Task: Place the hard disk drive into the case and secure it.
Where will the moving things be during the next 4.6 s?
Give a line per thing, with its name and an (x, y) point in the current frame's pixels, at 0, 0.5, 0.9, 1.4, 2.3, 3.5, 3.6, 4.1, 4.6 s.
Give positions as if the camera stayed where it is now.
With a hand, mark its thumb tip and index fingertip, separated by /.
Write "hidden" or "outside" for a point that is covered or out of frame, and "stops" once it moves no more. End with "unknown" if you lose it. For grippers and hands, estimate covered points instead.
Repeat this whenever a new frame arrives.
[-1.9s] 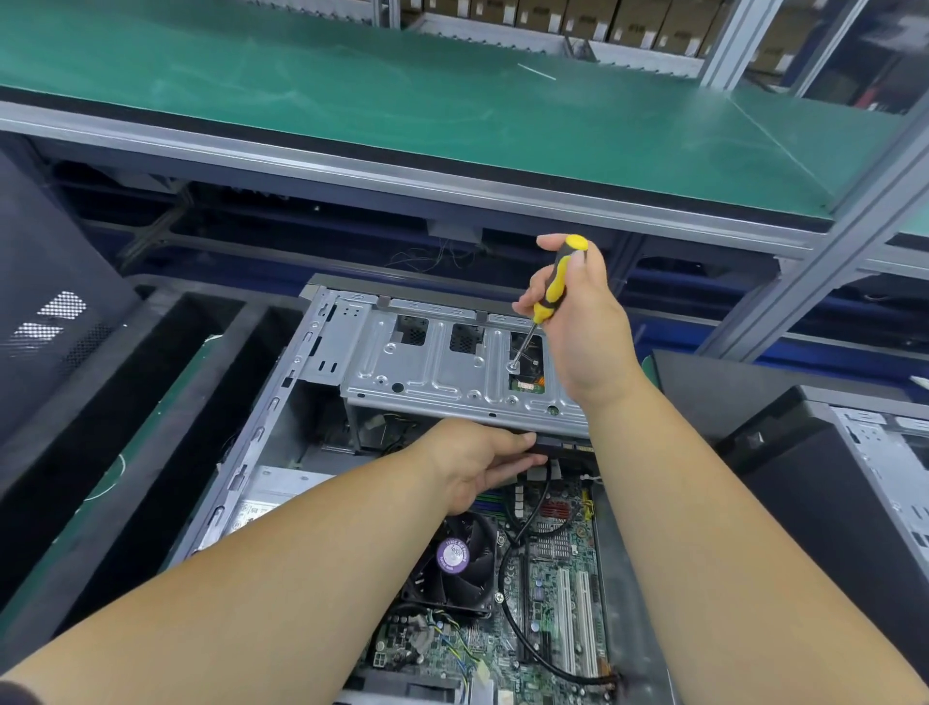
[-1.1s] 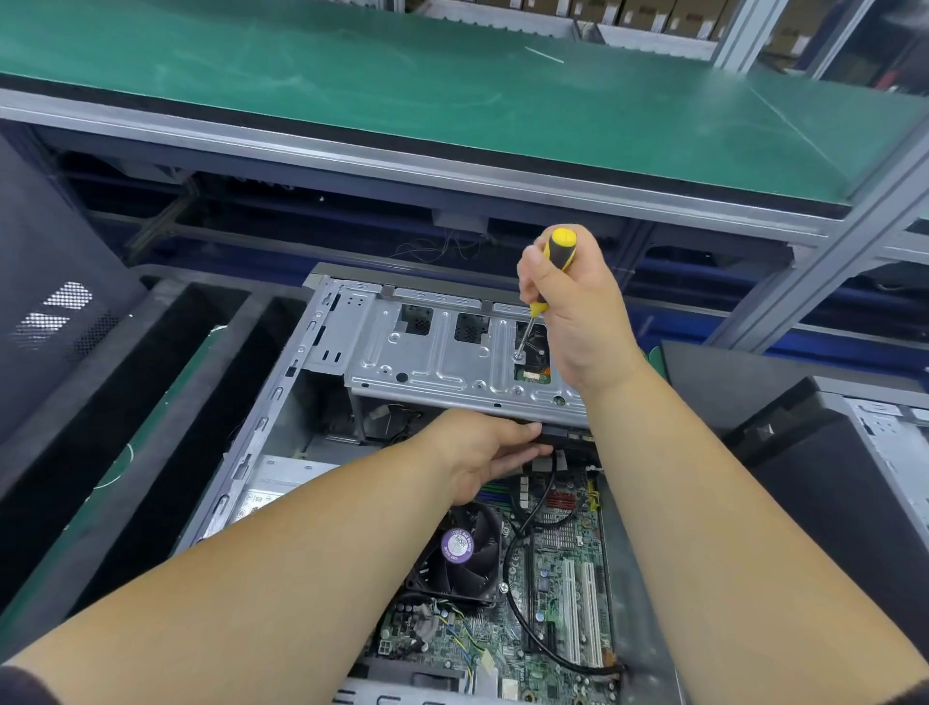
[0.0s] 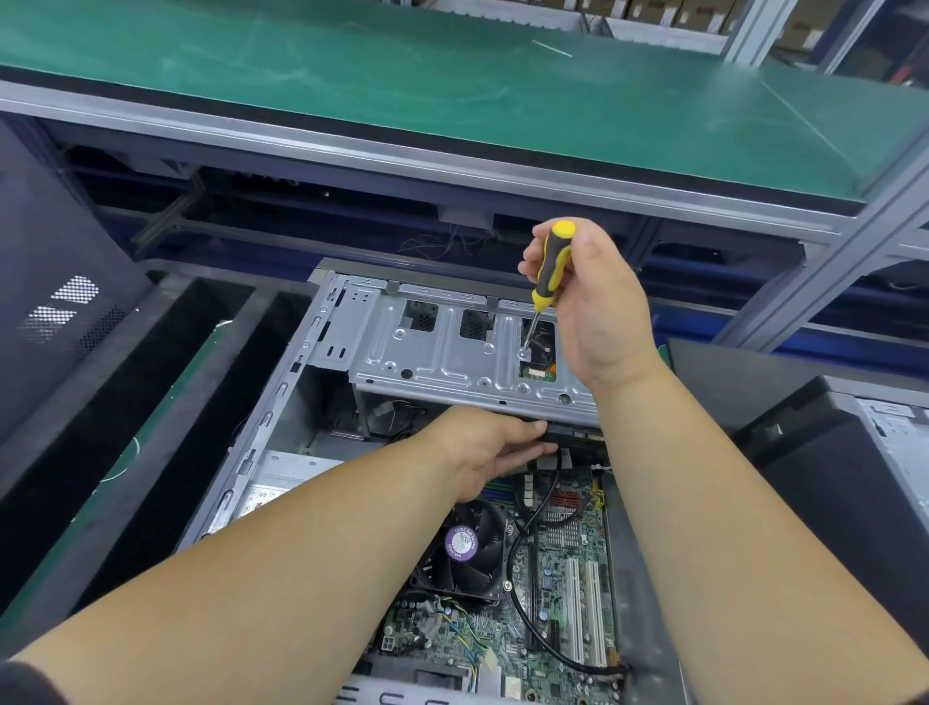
right hand: (571, 234)/(536, 235) (580, 235)/(541, 231) (584, 232)/(542, 225) (576, 235)/(543, 232) (580, 233)/(537, 224) (560, 239)/(533, 236) (550, 243)/(541, 235) (560, 235)/(537, 232) (547, 240)/(547, 235)

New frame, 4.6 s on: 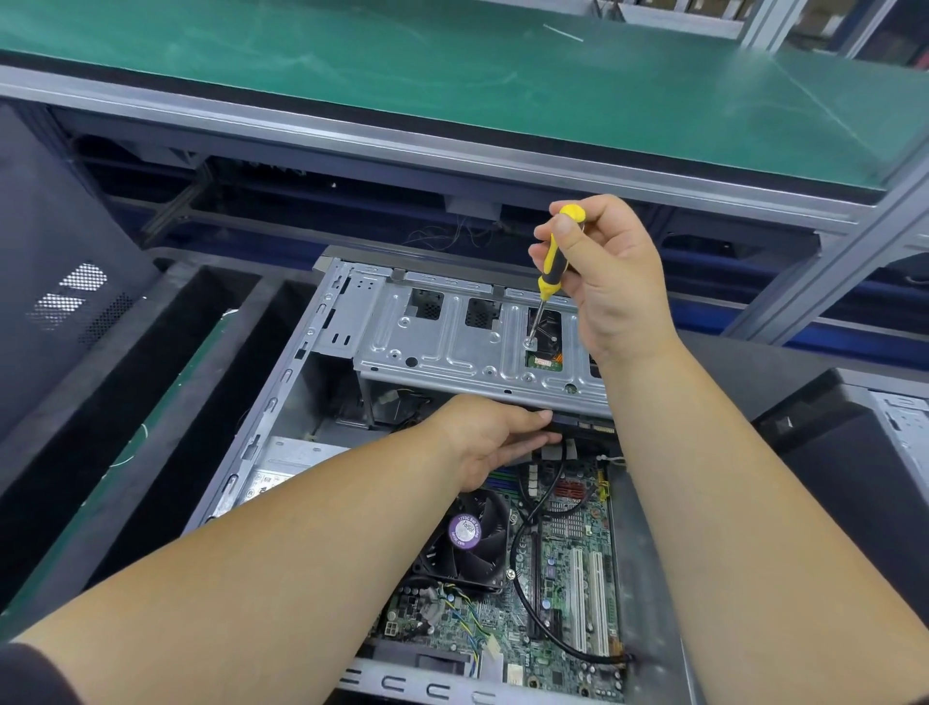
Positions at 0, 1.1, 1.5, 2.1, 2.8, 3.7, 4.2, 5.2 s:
yellow and black screwdriver: (553, 272) (574, 268) (421, 289) (0, 354) (60, 520) (68, 631) (73, 634) (94, 587)
left hand: (554, 421)/(551, 416) (545, 430)/(534, 432) (349, 329)/(374, 345) (2, 410)/outside (64, 519)/(62, 525) (61, 539)/(72, 540) (52, 539)/(65, 540) (54, 523)/(65, 525)
right hand: (554, 225)/(554, 220) (591, 212)/(582, 206) (492, 200)/(465, 223) (17, 304)/(6, 301) (77, 485)/(66, 484) (81, 595)/(74, 597) (86, 597)/(81, 597) (104, 557)/(101, 552)

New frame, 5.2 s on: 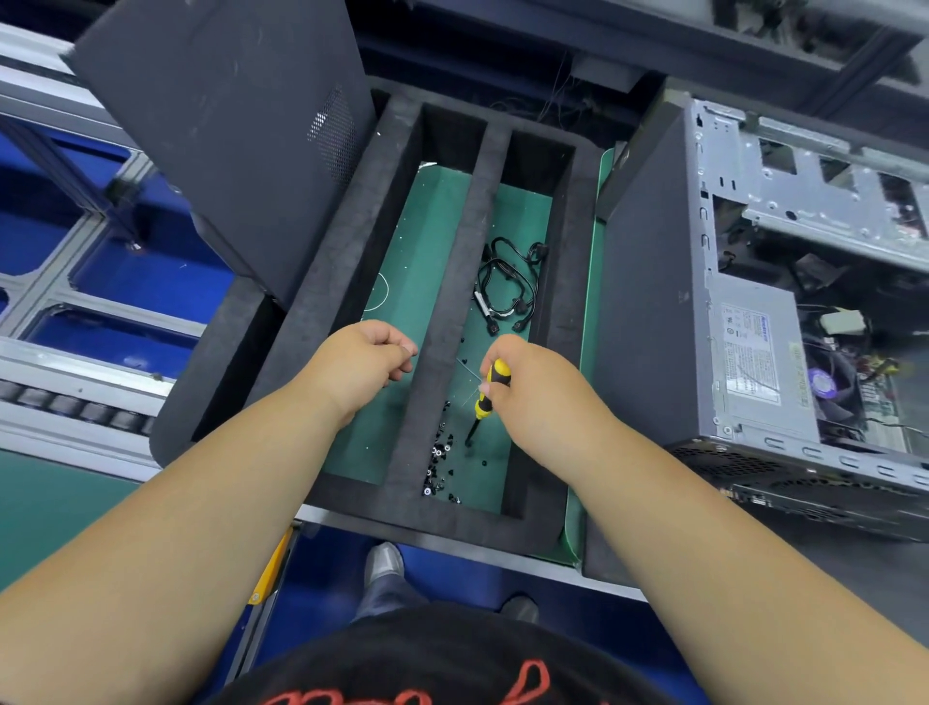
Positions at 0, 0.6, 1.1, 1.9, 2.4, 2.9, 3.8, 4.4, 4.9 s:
yellow and black screwdriver: (485, 403) (453, 439) (459, 435) (498, 225) (658, 134) outside outside outside outside
small silver screw: hidden hidden hidden (454, 281) (540, 201) (891, 202) outside outside outside
left hand: (402, 349)/(412, 352) (396, 360)/(408, 361) (395, 360)/(410, 360) (446, 284)/(454, 285) (523, 216)/(538, 218) (802, 206)/(818, 213) (910, 281)/(880, 287) (901, 293)/(904, 285) (906, 291)/(902, 284)
right hand: (489, 378)/(483, 374) (453, 418)/(451, 417) (461, 408)/(456, 407) (515, 184)/(507, 182) (707, 84)/(707, 72) outside outside outside outside

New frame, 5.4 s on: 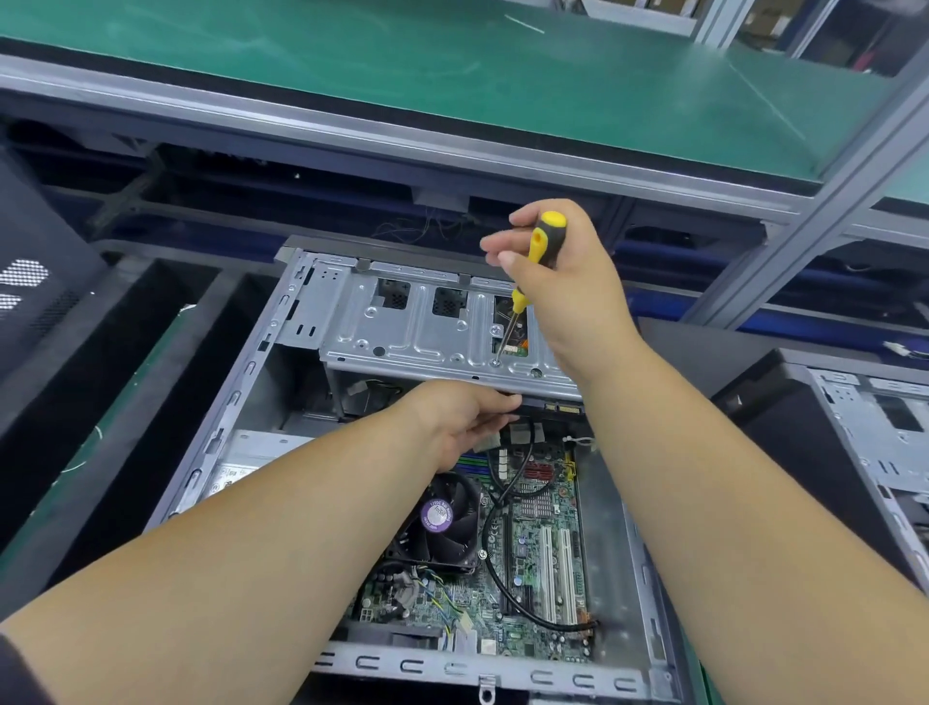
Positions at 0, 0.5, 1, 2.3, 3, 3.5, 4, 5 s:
right hand: (509, 259)/(512, 233) (525, 234)/(529, 235) (518, 232)/(525, 233) (518, 233)/(523, 232) (543, 228)/(502, 229) (530, 232)/(502, 232) (509, 244)/(515, 241) (535, 225)/(509, 231)

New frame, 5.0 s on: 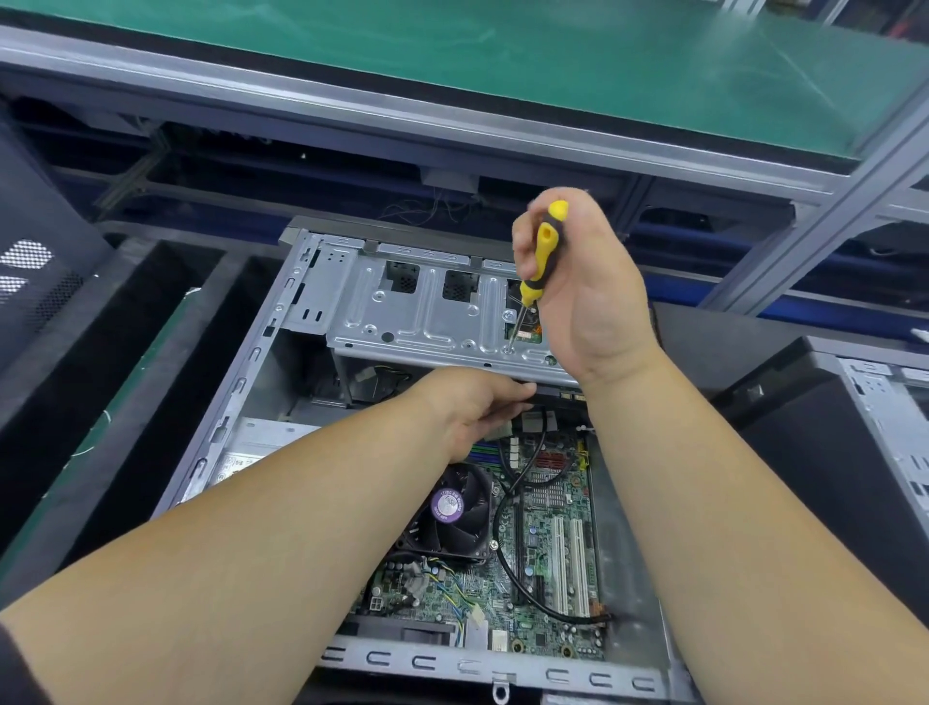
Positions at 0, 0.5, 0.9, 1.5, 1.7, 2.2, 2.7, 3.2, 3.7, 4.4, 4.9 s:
yellow and black screwdriver: (536, 278) (533, 277) (532, 277) (531, 278) (536, 276) (548, 256) (281, 303) outside outside (57, 573) (70, 608)
left hand: (536, 394)/(527, 388) (536, 394)/(527, 389) (536, 395)/(527, 388) (534, 396)/(527, 389) (536, 397)/(527, 391) (477, 384)/(486, 404) (221, 361)/(251, 373) outside (10, 496)/(15, 493) (31, 503)/(44, 502) (34, 519)/(45, 518)
right hand: (556, 203)/(527, 210) (560, 204)/(524, 197) (555, 206)/(523, 205) (527, 222)/(549, 218) (533, 217)/(555, 220) (590, 176)/(579, 188) (313, 205)/(310, 218) outside outside (67, 549)/(60, 546) (77, 577)/(71, 575)

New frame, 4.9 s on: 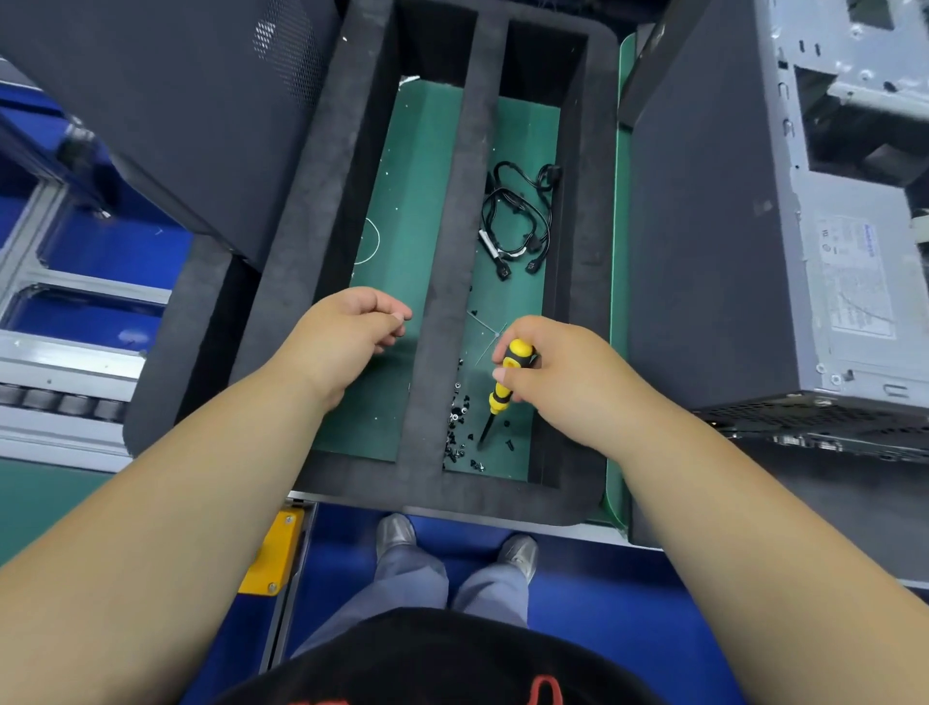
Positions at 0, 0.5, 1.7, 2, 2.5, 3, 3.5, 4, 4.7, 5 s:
yellow and black screwdriver: (502, 392) (501, 409) (544, 120) outside outside outside outside outside outside outside
small silver screw: hidden (489, 467) (430, 223) (386, 141) (351, 98) outside outside outside outside outside
left hand: (390, 317)/(408, 316) (397, 319)/(414, 317) (442, 248)/(445, 241) (406, 185)/(418, 178) (361, 133)/(382, 114) outside outside outside outside outside
right hand: (497, 366)/(495, 363) (494, 383)/(492, 384) (583, 43)/(579, 11) outside outside unknown

